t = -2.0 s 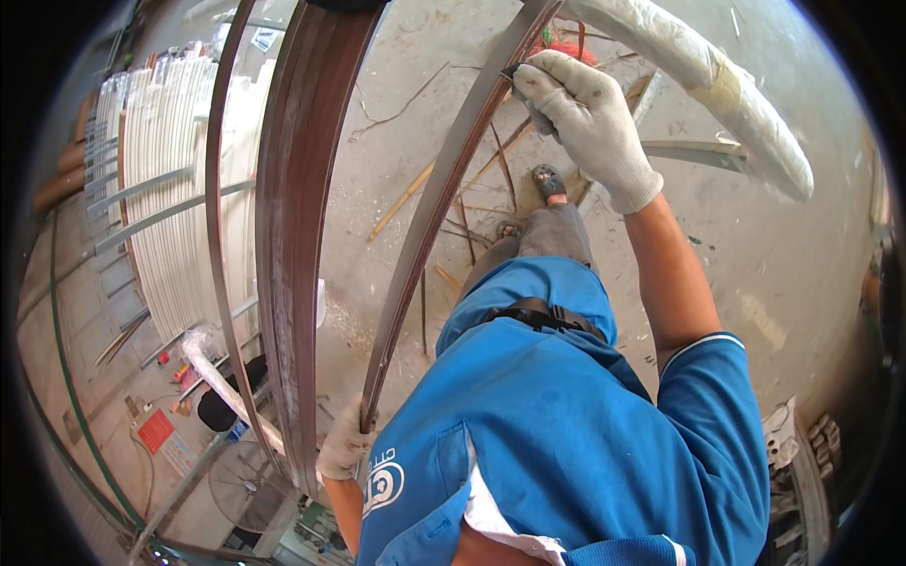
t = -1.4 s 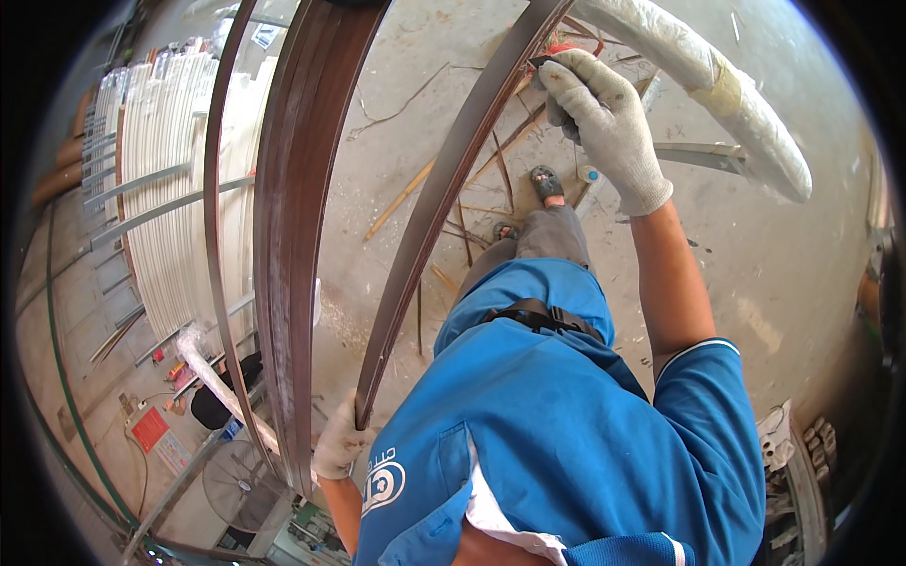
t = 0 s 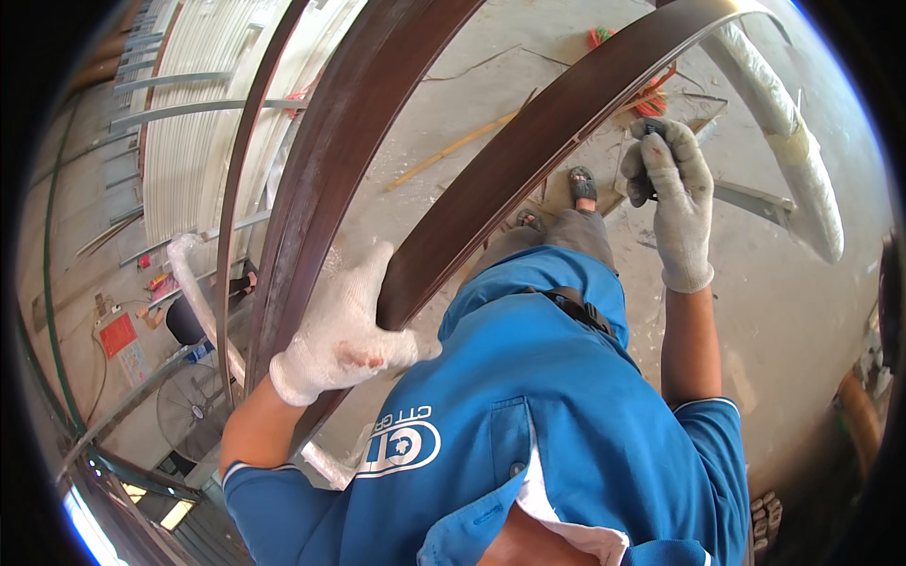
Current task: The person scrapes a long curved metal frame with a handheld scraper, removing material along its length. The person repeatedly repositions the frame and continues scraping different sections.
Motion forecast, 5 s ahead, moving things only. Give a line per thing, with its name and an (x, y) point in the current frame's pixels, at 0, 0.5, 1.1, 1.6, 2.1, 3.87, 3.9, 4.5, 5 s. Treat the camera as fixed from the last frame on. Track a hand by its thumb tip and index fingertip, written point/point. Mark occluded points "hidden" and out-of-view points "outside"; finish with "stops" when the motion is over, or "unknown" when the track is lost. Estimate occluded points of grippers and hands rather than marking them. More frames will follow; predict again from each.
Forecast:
long dark brown frame strip: (517, 160) (541, 127) (370, 317) (434, 278) (461, 362) (409, 498) (406, 497) (393, 481) (399, 478)
small black scraper blade: (640, 133) (658, 135) (643, 108) (625, 134) (701, 137) hidden hidden hidden hidden
left hand: (431, 343)/(410, 264) (418, 282)/(394, 218) (398, 317)/(374, 285) (347, 399)/(331, 387) (410, 461)/(389, 448) (395, 503)/(402, 487) (395, 503)/(400, 486) (383, 489)/(388, 469) (385, 485)/(392, 468)
right hand: (648, 140)/(634, 128) (654, 152)/(655, 136) (612, 115)/(598, 57) (609, 153)/(592, 99) (713, 146)/(700, 107) (439, 493)/(414, 497) (435, 494)/(411, 497) (401, 494)/(380, 495) (404, 505)/(386, 509)

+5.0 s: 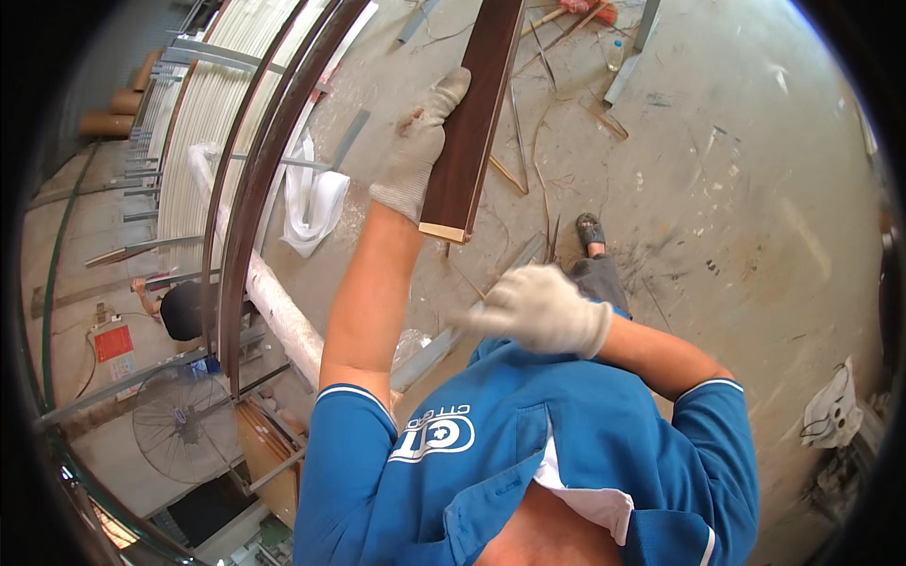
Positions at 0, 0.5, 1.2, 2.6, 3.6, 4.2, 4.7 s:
long dark brown frame strip: (484, 88) (524, 121) (579, 124) (557, 130) (535, 118) (555, 99) (559, 105)
left hand: (460, 76)/(469, 83) (506, 111)/(514, 140) (565, 107)/(582, 142) (542, 115)/(565, 149) (531, 150)/(550, 164) (554, 159)/(572, 172) (552, 162)/(570, 177)
right hand: (498, 307)/(453, 312) (586, 221)/(570, 200) (604, 265)/(587, 228) (565, 329)/(524, 321) (554, 271)/(545, 261) (567, 149)/(550, 132) (587, 10)/outside

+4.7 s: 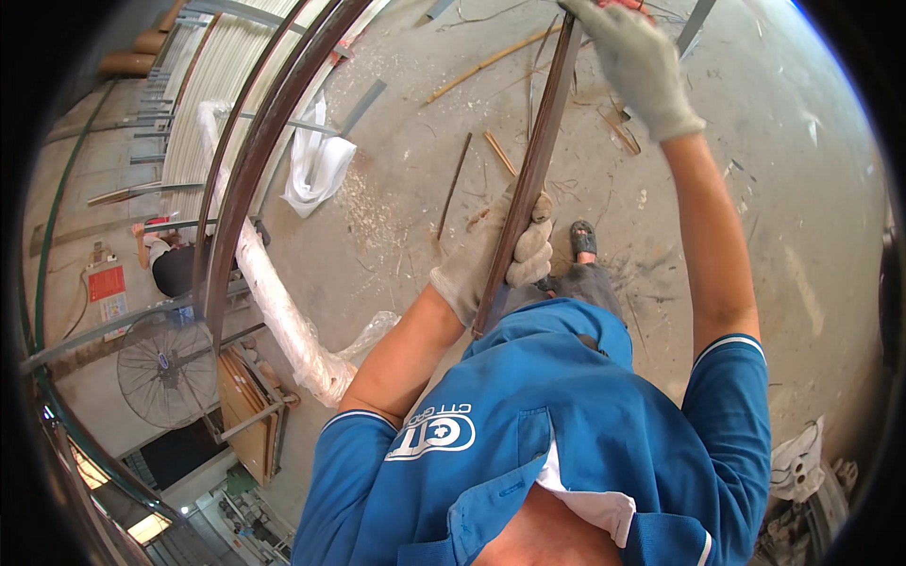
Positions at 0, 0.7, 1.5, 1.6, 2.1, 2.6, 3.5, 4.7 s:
long dark brown frame strip: (544, 134) (558, 121) (527, 135) (523, 143) (521, 141) (503, 153) (508, 141) (551, 67)
left hand: (524, 193)/(539, 212) (526, 201)/(548, 225) (497, 181)/(520, 209) (504, 187)/(525, 217) (501, 173)/(524, 198) (488, 173)/(514, 198) (487, 167)/(514, 194) (526, 223)/(532, 211)
right hand: (600, 32)/(576, 7) (576, 158)/(512, 133) (509, 314)/(479, 294) (552, 202)/(525, 167) (516, 231)/(496, 201) (476, 336)/(430, 321) (493, 262)/(453, 228) outside

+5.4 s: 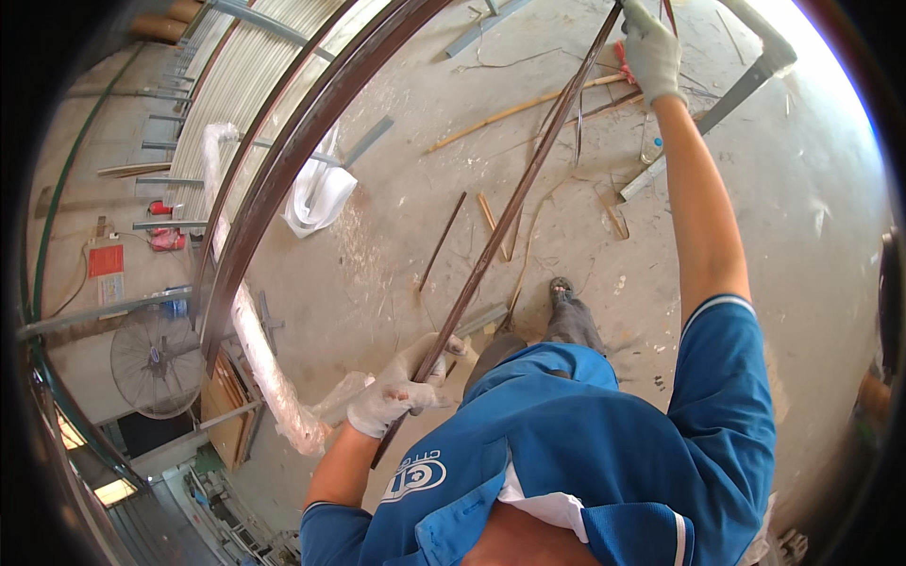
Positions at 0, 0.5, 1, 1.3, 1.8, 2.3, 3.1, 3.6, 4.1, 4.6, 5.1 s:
long dark brown frame strip: (515, 202) (518, 184) (556, 170) (555, 168) (535, 159) (524, 199) (524, 196) (493, 208) (502, 185) (498, 205) (512, 206)
small black scraper blade: (620, 6) outside outside hidden hidden hidden (462, 253) (498, 157) (499, 128) (387, 314) (383, 386)
left hand: (439, 400)/(458, 348) (427, 395)/(458, 350) (460, 403)/(469, 363) (465, 413)/(469, 375) (440, 403)/(449, 363) (440, 413)/(457, 364) (469, 289)/(504, 283) (476, 208)/(533, 215) (492, 176)/(544, 171) (503, 176)/(547, 191) (511, 173)/(561, 199)
right hand: (629, 30)/(610, 7) (508, 265)/(462, 245) outside outside (512, 250)/(472, 230) (610, 45)/(596, 23) (515, 239)/(466, 211) (530, 208)/(504, 166) (542, 186)/(508, 136) (440, 328)/(376, 304) (442, 389)/(399, 375)

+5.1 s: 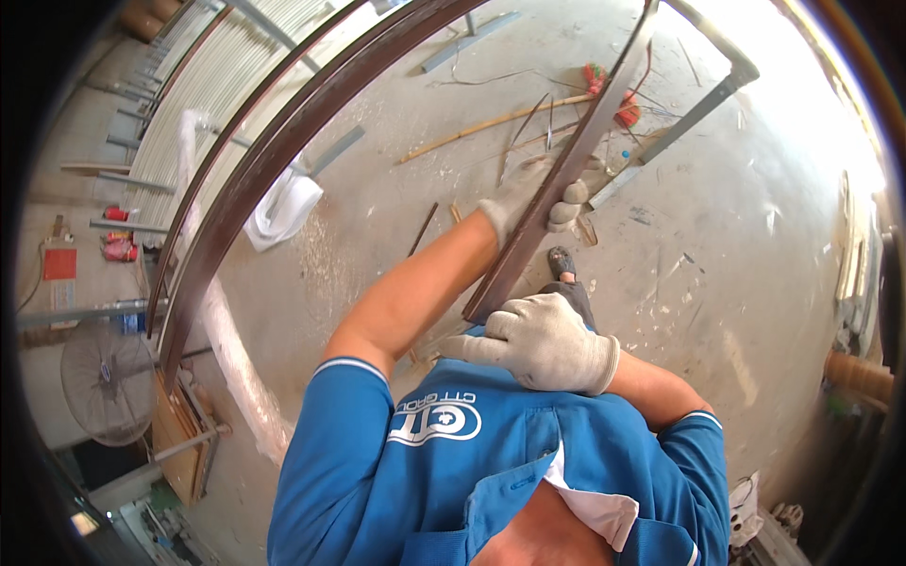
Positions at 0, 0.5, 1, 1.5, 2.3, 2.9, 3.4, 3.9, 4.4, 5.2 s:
long dark brown frame strip: (565, 170) (543, 176) (571, 216) (586, 220) (619, 244) (624, 249) (621, 240) (620, 242) (625, 241) (650, 248)
small black scraper blade: (436, 357) (643, 180) (616, 238) (599, 347) (635, 362) (647, 367) (643, 363) (664, 347) (658, 349) (636, 357)
left hand: (571, 139)/(605, 167) (526, 187)/(541, 219) (623, 164)/(613, 179) (634, 194)/(623, 185) (655, 210)/(653, 202) (663, 199)/(659, 199) (665, 195)/(658, 192) (661, 197)/(659, 196) (665, 197)/(662, 193) (651, 306)/(647, 293)
right hand: (507, 352)/(459, 339) (642, 191)/(631, 179) (611, 254)/(599, 253) (563, 356)/(552, 344) (610, 362)/(606, 350) (632, 357)/(633, 345) (633, 354)/(634, 347) (644, 340)/(639, 337) (641, 352)/(633, 342) (630, 357)/(634, 346)

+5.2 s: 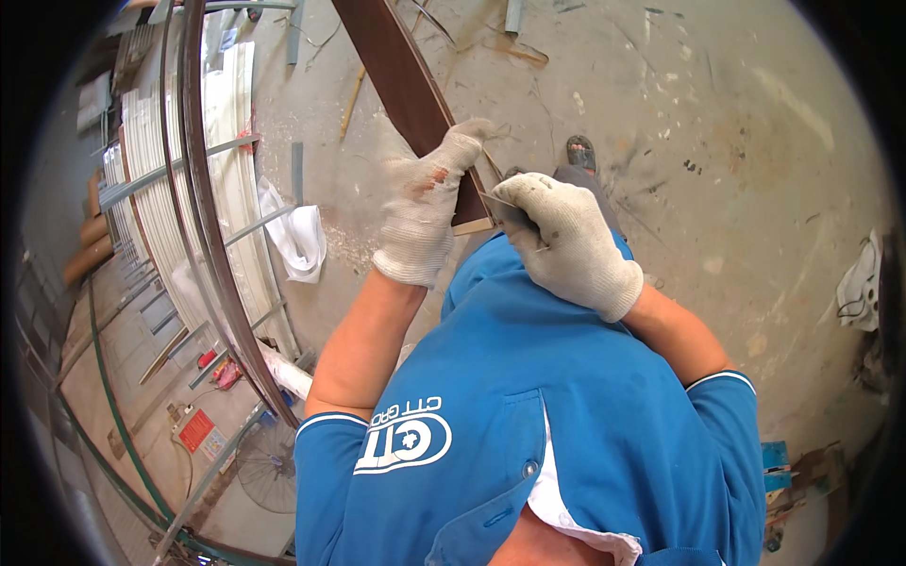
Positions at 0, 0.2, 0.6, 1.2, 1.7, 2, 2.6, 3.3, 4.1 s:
long dark brown frame strip: (405, 88) (402, 80) (403, 79) (409, 78) (391, 82) (375, 70) (360, 59) (362, 47) (372, 47)
small black scraper blade: (512, 209) (533, 175) (528, 205) (523, 180) (527, 228) (516, 230) (501, 238) (495, 232) (513, 168)
left hand: (469, 142)/(478, 120) (459, 129)/(471, 116) (459, 118)/(468, 105) (456, 115)/(470, 102) (438, 102)/(444, 102) (431, 99)/(429, 88) (404, 119)/(430, 95) (420, 98)/(415, 129) (421, 96)/(431, 107)
right hand: (504, 214)/(496, 200) (501, 205)/(491, 200) (518, 205)/(502, 190) (515, 193)/(510, 164) (536, 237)/(509, 191) (525, 243)/(494, 188) (510, 251)/(468, 194) (498, 243)/(469, 199) (525, 186)/(511, 151)

